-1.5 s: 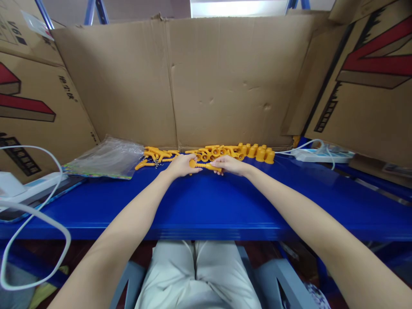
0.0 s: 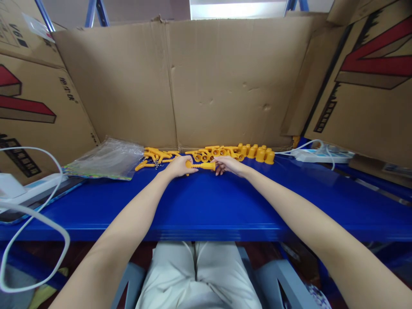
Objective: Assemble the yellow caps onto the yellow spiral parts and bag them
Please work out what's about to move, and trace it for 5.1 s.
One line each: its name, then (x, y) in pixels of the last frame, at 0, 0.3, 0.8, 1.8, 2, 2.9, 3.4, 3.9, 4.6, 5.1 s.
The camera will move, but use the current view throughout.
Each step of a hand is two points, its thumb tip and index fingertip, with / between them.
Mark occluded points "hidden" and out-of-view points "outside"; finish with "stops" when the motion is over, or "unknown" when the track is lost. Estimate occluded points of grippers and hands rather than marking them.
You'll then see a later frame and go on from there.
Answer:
yellow spiral part with handle: (191, 165) (191, 164) (207, 137) (205, 146) stops
yellow cap: (210, 166) (208, 163) (218, 139) (209, 152) stops
yellow cap: hidden hidden hidden hidden hidden hidden hidden (253, 156) (253, 156) (245, 145)
left hand: (198, 170)/(192, 166) (198, 169)/(193, 162) (192, 164)/(193, 164) (193, 165)/(194, 167) (193, 165)/(194, 167) (193, 166)/(194, 167) (167, 157)/(166, 153) (171, 162)/(174, 158) (168, 147)/(168, 144) (175, 149)/(174, 145)
right hand: (213, 158)/(212, 163) (211, 161)/(211, 161) (215, 141)/(214, 136) (238, 142)/(234, 138) (244, 147)/(240, 143) (251, 157)/(249, 153) (251, 157)/(255, 153) (247, 163)/(251, 162) (247, 164)/(250, 160) (246, 149)/(247, 144)

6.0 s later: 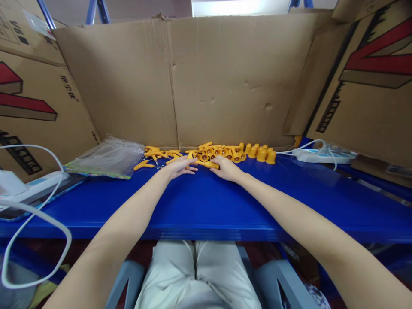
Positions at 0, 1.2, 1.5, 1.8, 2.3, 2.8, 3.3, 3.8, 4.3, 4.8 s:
left hand: (197, 160)/(197, 158) (190, 169)/(192, 167) (190, 169)/(192, 167) (193, 170)/(193, 168) (196, 170)/(196, 167) (195, 170)/(195, 167) (196, 170)/(196, 166) stops
right hand: (211, 169)/(209, 164) (212, 170)/(207, 157) (212, 167)/(211, 162) (210, 169)/(208, 161) (209, 166)/(213, 172) (211, 169)/(211, 164) (210, 170)/(215, 169) (210, 168)/(208, 163) (208, 166)/(208, 163) (207, 164)/(210, 166)

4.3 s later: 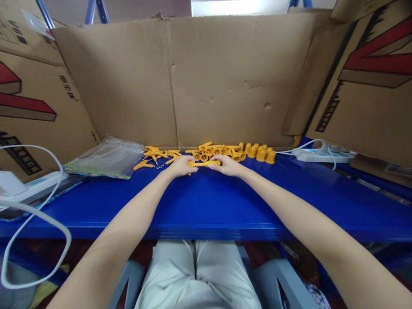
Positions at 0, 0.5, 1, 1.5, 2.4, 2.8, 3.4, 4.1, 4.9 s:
yellow spiral part with handle: (193, 164) (194, 163) (194, 164) (194, 165) (195, 164) (192, 164) (191, 165) (191, 164) (197, 144)
yellow cap: (214, 163) (216, 162) (214, 164) (214, 164) (215, 165) (210, 163) (209, 164) (208, 164) (216, 143)
left hand: (197, 169)/(193, 167) (198, 169)/(194, 165) (196, 169)/(194, 166) (196, 170)/(194, 167) (197, 169)/(195, 166) (195, 169)/(191, 166) (192, 170)/(190, 167) (192, 169)/(190, 166) (192, 156)/(187, 139)
right hand: (208, 166)/(208, 163) (207, 164)/(210, 165) (208, 169)/(210, 163) (208, 169)/(209, 166) (209, 171)/(211, 170) (210, 172)/(207, 158) (211, 171)/(210, 162) (210, 170)/(210, 163) (214, 138)/(213, 137)

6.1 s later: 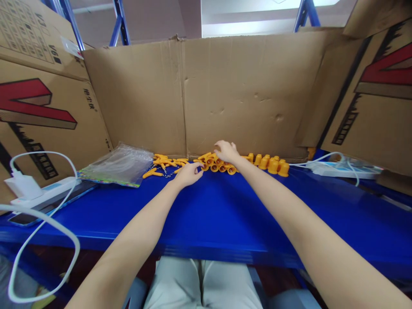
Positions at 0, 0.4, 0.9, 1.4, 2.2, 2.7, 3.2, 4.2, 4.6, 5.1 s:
left hand: (202, 172)/(204, 168) (202, 173)/(204, 172) (203, 172)/(200, 177) (202, 173)/(201, 177) (203, 176)/(202, 180) (195, 173)/(195, 174) (178, 171)/(179, 168) (176, 159)/(174, 156) (175, 157)/(171, 152) (184, 155)/(177, 150)
right hand: (216, 151)/(214, 147) (254, 156)/(250, 151) (254, 157)/(252, 155) (265, 157)/(265, 156) (258, 170)/(261, 161) (257, 172)/(259, 169) (257, 171)/(259, 168) (256, 172)/(260, 168) (257, 172)/(260, 168) (263, 164)/(265, 159)

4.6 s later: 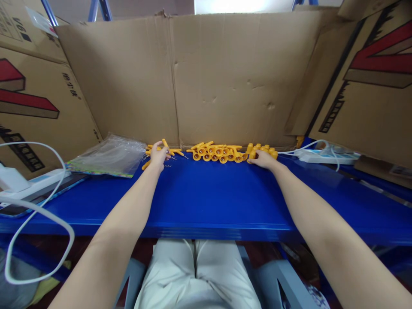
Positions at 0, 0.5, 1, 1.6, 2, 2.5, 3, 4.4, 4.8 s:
yellow spiral part with handle: (165, 144) (164, 141) (172, 144) (185, 151) (185, 151) (190, 162) stops
yellow cap: (252, 154) (256, 149) (223, 152) (212, 165) (211, 165) (212, 165) stops
left hand: (168, 148)/(163, 142) (176, 145)/(170, 140) (187, 147)/(186, 147) (195, 152)/(197, 154) (196, 151)/(198, 152) (197, 149)/(197, 151) (191, 168)/(196, 165) (192, 168)/(192, 166) (192, 168)/(191, 167)
right hand: (248, 160)/(251, 157) (254, 153)/(256, 148) (224, 156)/(223, 151) (212, 169)/(211, 166) (211, 170)/(210, 167) (210, 170)/(208, 165) (210, 169)/(206, 164) (214, 156)/(217, 170) (212, 164)/(214, 163)

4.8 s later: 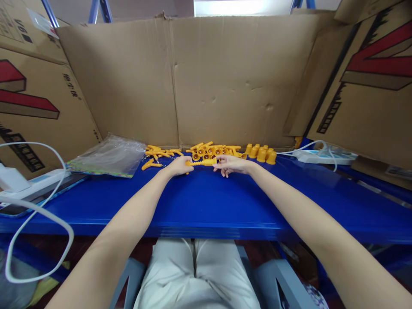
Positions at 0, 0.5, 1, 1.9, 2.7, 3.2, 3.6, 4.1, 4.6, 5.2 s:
right hand: (211, 164)/(214, 163) (214, 152)/(216, 171) (213, 166)/(214, 162) (209, 169)/(206, 163) (208, 163)/(212, 167) (208, 169)/(211, 166) (209, 168)/(210, 166) (206, 165)/(209, 167) (210, 169)/(209, 163) (216, 172)/(210, 160)

